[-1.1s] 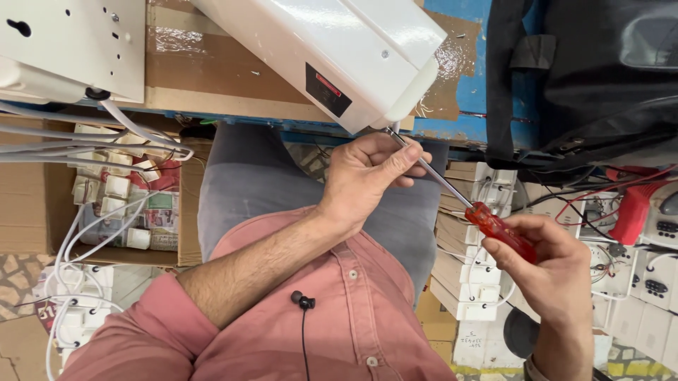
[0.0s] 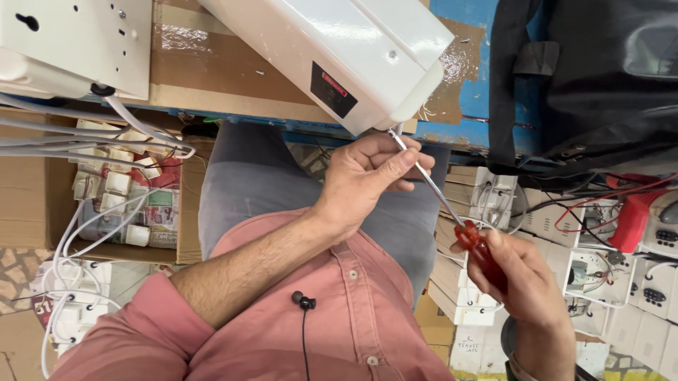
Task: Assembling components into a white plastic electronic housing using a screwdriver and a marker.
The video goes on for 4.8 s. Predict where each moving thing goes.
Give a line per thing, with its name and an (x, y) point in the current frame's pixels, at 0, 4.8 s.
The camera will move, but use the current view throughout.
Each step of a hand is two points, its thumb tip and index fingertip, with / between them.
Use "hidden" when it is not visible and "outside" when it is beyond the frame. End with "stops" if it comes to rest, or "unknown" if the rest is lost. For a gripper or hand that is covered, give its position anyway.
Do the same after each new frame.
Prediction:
red-handled screwdriver: (464, 231) (482, 213)
right hand: (495, 235)/(460, 254) (493, 238)/(503, 222)

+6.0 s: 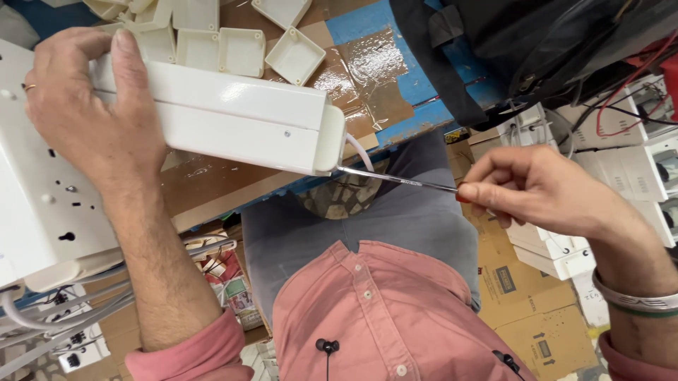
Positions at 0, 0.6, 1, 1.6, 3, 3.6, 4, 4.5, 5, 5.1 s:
red-handled screwdriver: (450, 190) (454, 191) (452, 191) (454, 193) (453, 195) (453, 196) (453, 199) (449, 196) (481, 164) (482, 160)
white electronic housing with cable: (217, 111) (220, 113) (221, 114) (219, 116) (224, 122) (223, 125) (226, 127) (218, 129) stops
left hand: (124, 60)/(124, 58) (122, 62)/(123, 61) (122, 62)/(122, 58) (120, 62)/(123, 62) (118, 67)/(115, 69) (120, 69)/(115, 74) (121, 69)/(118, 75) (110, 83)/(110, 80) stops
right hand: (475, 198)/(473, 192) (472, 214)/(471, 194) (473, 201)/(468, 191) (472, 205)/(470, 185) (471, 202)/(469, 201) (467, 217)/(467, 199) (467, 213)/(466, 210) (478, 222)/(464, 202) (502, 191)/(498, 163) (504, 189)/(500, 161)

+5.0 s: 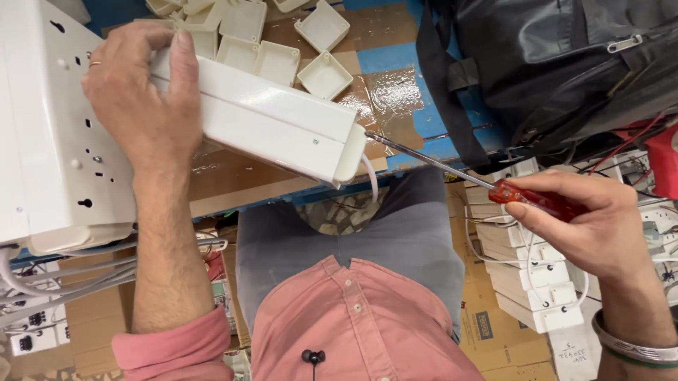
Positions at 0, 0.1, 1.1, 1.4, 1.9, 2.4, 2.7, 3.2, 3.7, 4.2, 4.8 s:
red-handled screwdriver: (489, 187) (491, 184) (495, 179) (522, 165) (442, 90) (440, 97) stops
white electronic housing with cable: (256, 116) (257, 116) (264, 119) (258, 103) (265, 107) (266, 104) (267, 106) (237, 124) stops
left hand: (178, 53)/(177, 52) (179, 54)/(178, 53) (186, 54)/(182, 55) (177, 44)/(178, 43) (187, 44)/(185, 42) (185, 43)/(188, 40) (182, 41)/(188, 38) (196, 159)/(184, 156) (276, 214)/(277, 208) (276, 225)/(273, 217) (354, 274)/(350, 260)
right hand: (512, 208)/(511, 182) (514, 207)/(513, 180) (509, 196)/(508, 172) (533, 183)/(528, 163) (428, 124)/(443, 96) (364, 152)/(364, 122) (364, 156)/(363, 121) (396, 176)/(390, 157) (396, 184)/(397, 171) (408, 177)/(409, 165) (359, 198)/(369, 144)

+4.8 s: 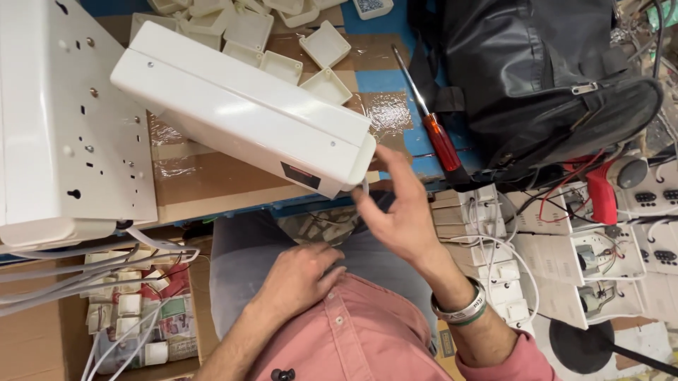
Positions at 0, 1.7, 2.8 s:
white electronic housing with cable: (244, 111) (487, 282) (499, 375)
right hand: (354, 192)/(367, 142) (533, 363)/(562, 343) outside

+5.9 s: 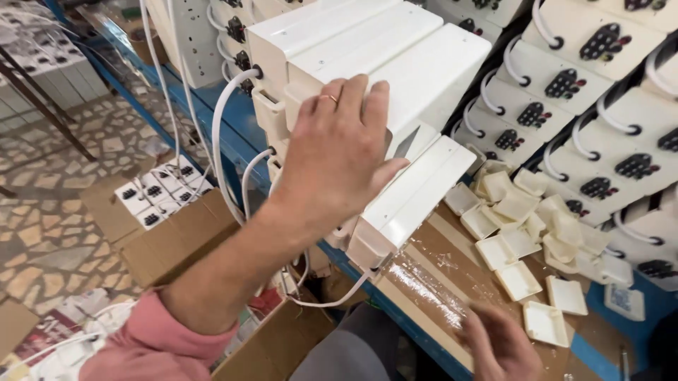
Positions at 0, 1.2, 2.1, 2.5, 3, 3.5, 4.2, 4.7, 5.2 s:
white electronic housing with cable: (418, 79) (475, 192) (524, 291) (529, 264) (625, 294) (546, 265) (543, 261) (551, 269) (558, 281)
left hand: (398, 162)/(372, 83) (476, 277)/(502, 190) outside/(488, 312) (501, 380)/(500, 293) (632, 373)/(651, 326) (627, 358)/(613, 338) (623, 355)/(607, 334) (629, 354)/(616, 338) (626, 357)/(613, 343)
right hand: (439, 349)/(452, 327) (496, 125)/(488, 105) (540, 302)/(504, 286) (550, 271)/(517, 250) outside (526, 369)/(527, 365) (523, 367)/(528, 363) (531, 375)/(505, 363) (527, 372)/(502, 368)

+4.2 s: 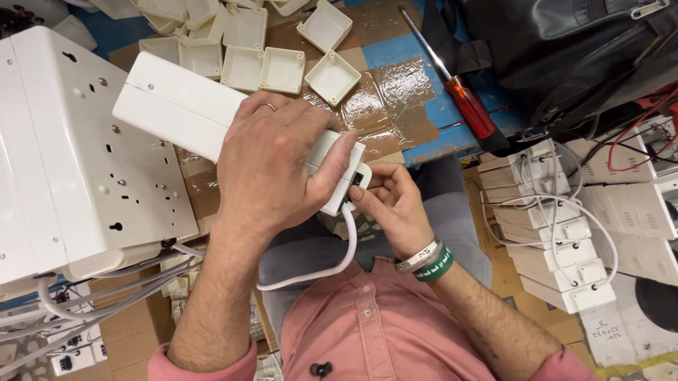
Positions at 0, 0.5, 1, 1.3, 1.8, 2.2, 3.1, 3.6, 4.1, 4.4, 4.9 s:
white electronic housing with cable: (235, 127) (242, 130) (258, 134) (273, 134) (255, 145) (263, 125) (239, 116) (277, 129) (264, 124) stops
left hand: (350, 140)/(328, 132) (351, 131)/(335, 126) (357, 133)/(341, 130) (347, 135)/(338, 131) (335, 189)/(319, 129) (210, 81)/(232, 54) (142, 47)/(192, 39) (213, 80)/(237, 55) (368, 148)/(356, 105) (366, 145)/(354, 103) (362, 148)/(352, 109)
right hand: (357, 192)/(365, 171) (368, 188)/(356, 193) (362, 194)/(358, 199) (371, 190)/(360, 197) (364, 204)/(353, 204) (351, 188)/(329, 182) (329, 190)/(305, 181) (345, 182)/(336, 187) (371, 177)/(372, 182) (371, 179)/(369, 181) (366, 179)/(367, 173)

